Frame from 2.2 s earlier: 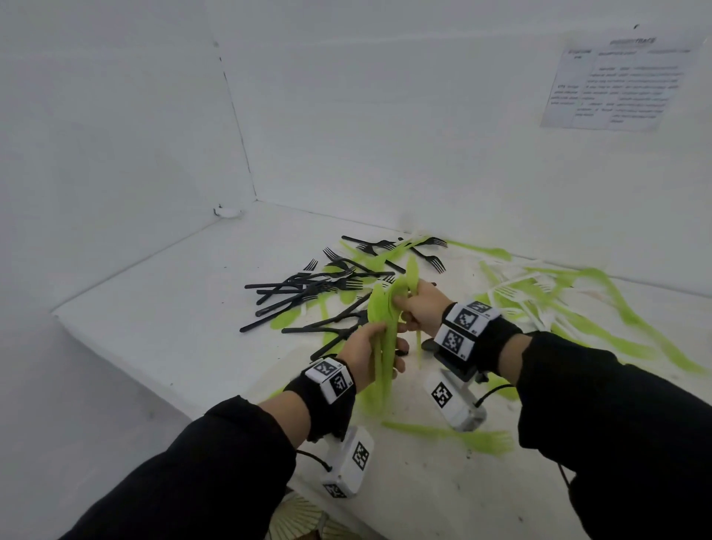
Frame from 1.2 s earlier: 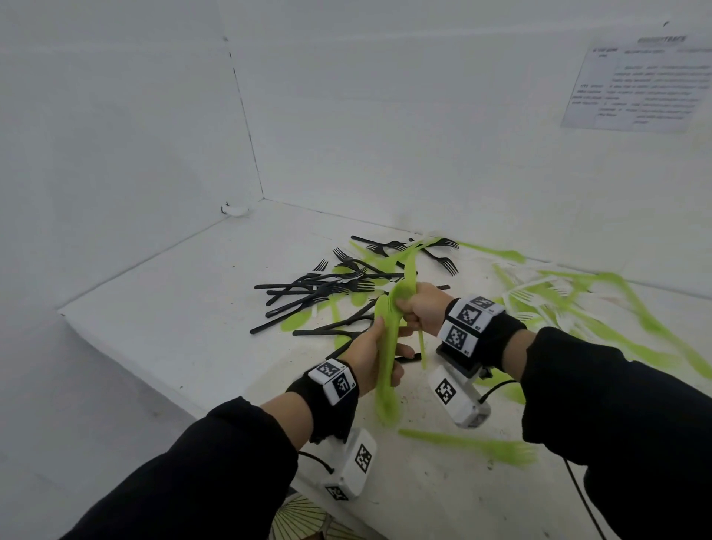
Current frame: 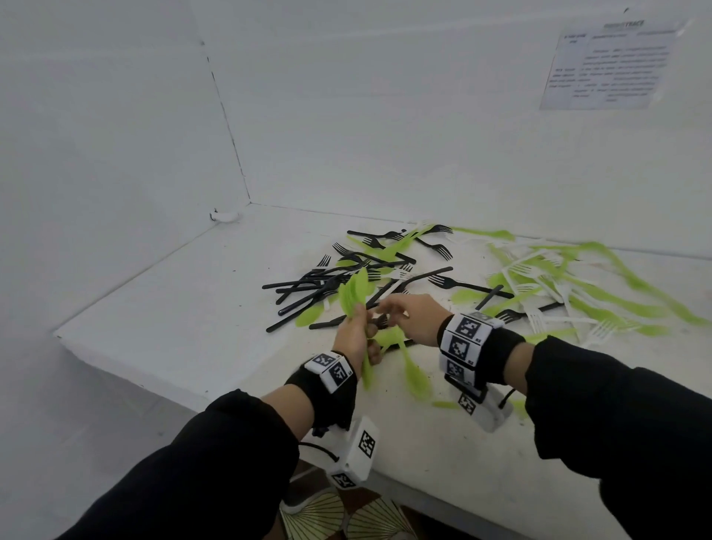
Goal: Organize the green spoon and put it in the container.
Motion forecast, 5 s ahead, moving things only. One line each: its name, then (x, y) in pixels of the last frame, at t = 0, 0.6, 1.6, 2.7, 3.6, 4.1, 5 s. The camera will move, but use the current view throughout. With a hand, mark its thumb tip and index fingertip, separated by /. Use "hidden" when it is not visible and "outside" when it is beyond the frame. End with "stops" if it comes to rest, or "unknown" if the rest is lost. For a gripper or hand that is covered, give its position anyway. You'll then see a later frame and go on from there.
stack of green plastic spoons: (360, 323) (361, 333) (397, 332) (369, 317) (304, 301) (289, 281) (330, 279)
small bunch of green spoons: (406, 356) (414, 277) (415, 282) (381, 325) hidden hidden hidden
green plastic spoon: (319, 308) (319, 308) hidden hidden hidden (335, 255) (374, 267)
left hand: (356, 300)/(374, 316) (360, 309)/(370, 326) (391, 305)/(412, 323) (360, 298)/(395, 307) (302, 286)/(311, 290) (286, 268)/(296, 271) (331, 267)/(338, 270)
right hand: (398, 313)/(376, 313) (410, 275)/(416, 289) (382, 287)/(390, 287) (364, 306)/(374, 295) (327, 299)/(316, 304) (336, 252)/(334, 260) (374, 274)/(379, 274)

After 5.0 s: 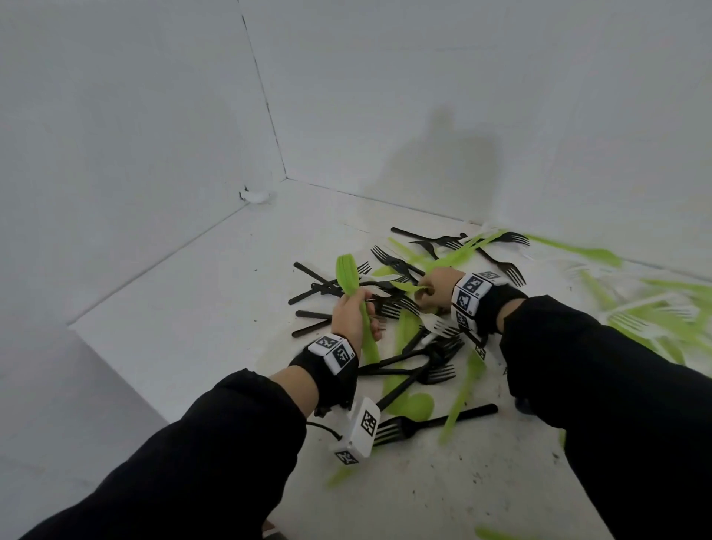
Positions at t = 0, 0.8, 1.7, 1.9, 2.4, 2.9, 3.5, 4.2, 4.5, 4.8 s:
stack of green plastic spoons: (359, 307) (372, 313) (410, 333) (421, 334) (419, 325) (422, 329) (436, 340) (466, 324) (465, 329) (464, 331)
green plastic spoon: (418, 289) (482, 231) (450, 266) (445, 275) (451, 302) (429, 323) hidden hidden hidden hidden
left hand: (363, 291)/(371, 298) (374, 295)/(383, 303) (410, 302)/(424, 320) (423, 307)/(439, 326) (416, 301)/(435, 314) (416, 305)/(436, 309) (444, 316)/(463, 322) (477, 308)/(483, 314) (475, 312)/(480, 317) (475, 315)/(480, 320)
right hand: (417, 300)/(425, 297) (473, 240)/(469, 235) (439, 283)/(442, 266) (423, 288)/(429, 280) (437, 308)/(431, 306) (426, 310)/(433, 306) (443, 331)/(436, 323) (608, 322)/(589, 319) (633, 327)/(593, 304) (613, 337)/(603, 329)

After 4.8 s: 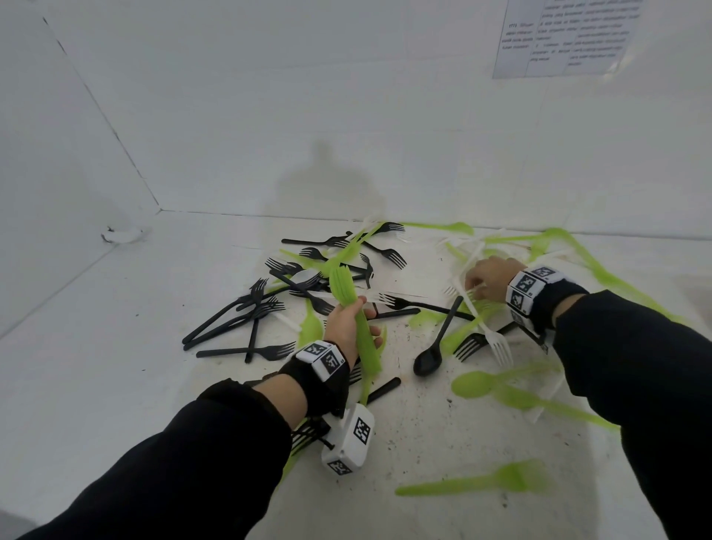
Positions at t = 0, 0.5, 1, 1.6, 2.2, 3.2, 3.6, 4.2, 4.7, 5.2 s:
stack of green plastic spoons: (357, 317) (358, 325) (371, 324) (416, 341) (403, 379) (501, 350) (502, 339) (486, 354) (334, 349) (234, 350)
green plastic spoon: hidden hidden (456, 254) (419, 336) hidden hidden hidden hidden hidden hidden
green plastic spoon: (495, 379) (495, 379) (495, 379) (486, 371) (477, 364) (481, 337) hidden hidden hidden hidden
left hand: (364, 300)/(368, 304) (361, 305)/(367, 307) (377, 303)/(382, 308) (414, 321)/(444, 329) (415, 355)/(417, 365) (498, 325)/(496, 321) (504, 316)/(492, 314) (478, 321)/(512, 340) (320, 314)/(346, 330) (223, 318)/(245, 331)
right hand: (475, 290)/(468, 286) (481, 289)/(473, 281) (456, 261)/(454, 251) (418, 319)/(419, 313) (487, 377)/(479, 362) (516, 329)/(496, 319) (515, 329)/(497, 314) (486, 343)/(484, 340) (361, 294)/(334, 298) (321, 314)/(309, 309)

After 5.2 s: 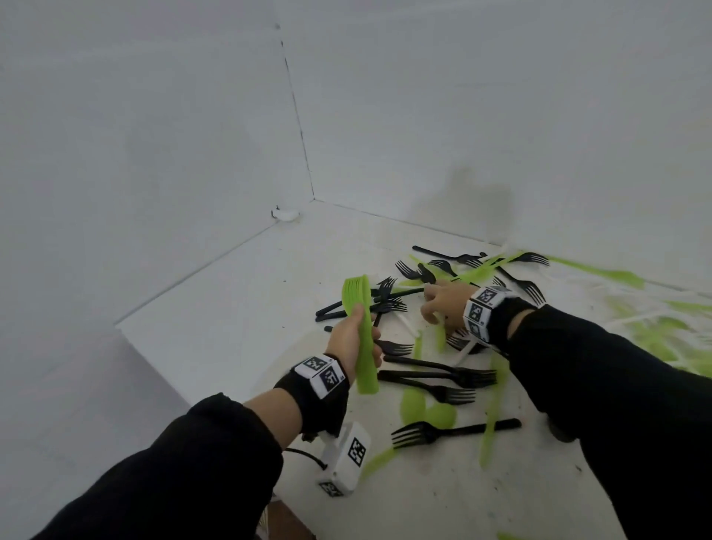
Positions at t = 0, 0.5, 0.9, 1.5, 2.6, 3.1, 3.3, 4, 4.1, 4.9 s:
stack of green plastic spoons: (363, 334) (360, 323) (358, 329) (367, 336) (366, 377) (377, 355) (405, 354) (449, 358) (451, 357) (442, 334)
green plastic spoon: (439, 328) (415, 341) (411, 354) (459, 279) (433, 396) (487, 301) (489, 322) (465, 283) (469, 277) (454, 322)
green plastic spoon: (414, 392) (414, 392) (414, 392) (443, 283) hidden hidden hidden hidden hidden hidden
green plastic spoon: (415, 435) (415, 435) (415, 435) (415, 435) (417, 445) (457, 316) (472, 357) (468, 323) (468, 322) hidden
black plastic fork: (456, 431) (456, 431) (456, 431) (456, 431) (458, 467) stops
left hand: (360, 303)/(376, 320) (355, 295)/(372, 311) (352, 301)/(369, 316) (364, 307)/(380, 324) (360, 343)/(381, 361) (375, 326)/(390, 344) (408, 326)/(420, 343) (458, 333)/(465, 357) (465, 335)/(466, 350) (448, 322)/(454, 321)
right hand: (442, 327)/(430, 318) (417, 342)/(411, 334) (419, 365)/(399, 350) (456, 290)/(463, 280) (453, 444)/(433, 411) (503, 314)/(489, 291) (502, 318)/(479, 310) (475, 307)/(463, 294) (470, 307)/(466, 290) (460, 324)/(451, 329)

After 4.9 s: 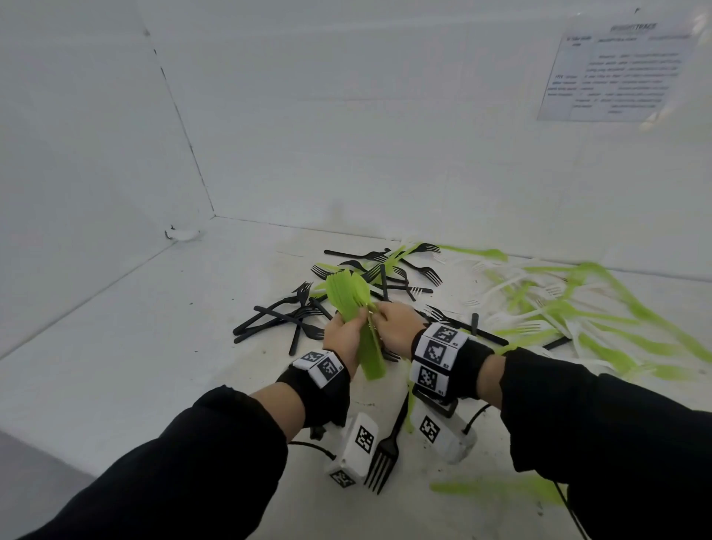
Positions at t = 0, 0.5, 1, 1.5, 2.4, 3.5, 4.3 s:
right hand: (374, 311)/(368, 318) (367, 313)/(364, 308) (391, 298)/(388, 297) (369, 323)/(373, 307) (373, 320)/(369, 321) (370, 320)/(378, 318) (369, 326)/(375, 321)

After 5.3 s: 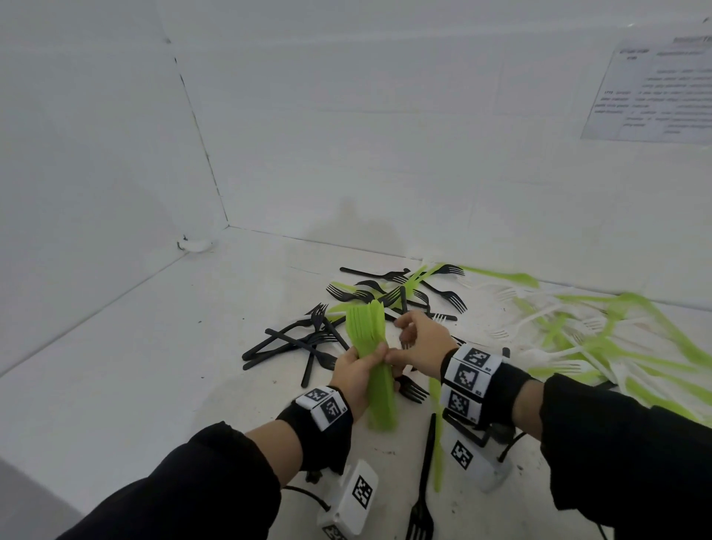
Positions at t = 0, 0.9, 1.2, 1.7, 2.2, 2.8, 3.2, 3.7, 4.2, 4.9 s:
stack of green plastic spoons: (375, 363) (401, 370) (405, 374) (377, 373) (354, 379) (357, 376) (367, 373) (370, 373) (376, 349) (400, 353)
green plastic spoon: hidden hidden hidden hidden (349, 308) (384, 267) (416, 308) (415, 314) (428, 288) (422, 341)
left hand: (387, 348)/(389, 350) (411, 346)/(421, 351) (421, 347)/(422, 354) (401, 348)/(393, 361) (361, 351)/(366, 364) (363, 355)/(367, 361) (374, 354)/(381, 363) (377, 355)/(381, 360) (389, 338)/(388, 343) (408, 340)/(406, 338)
right hand: (382, 357)/(390, 322) (395, 314)/(389, 301) (394, 314)/(392, 308) (376, 298)/(371, 310) (365, 295)/(343, 294) (371, 260)/(371, 254) (419, 300)/(415, 295) (429, 309)/(419, 302) (427, 295)/(424, 286) (409, 348)/(402, 350)

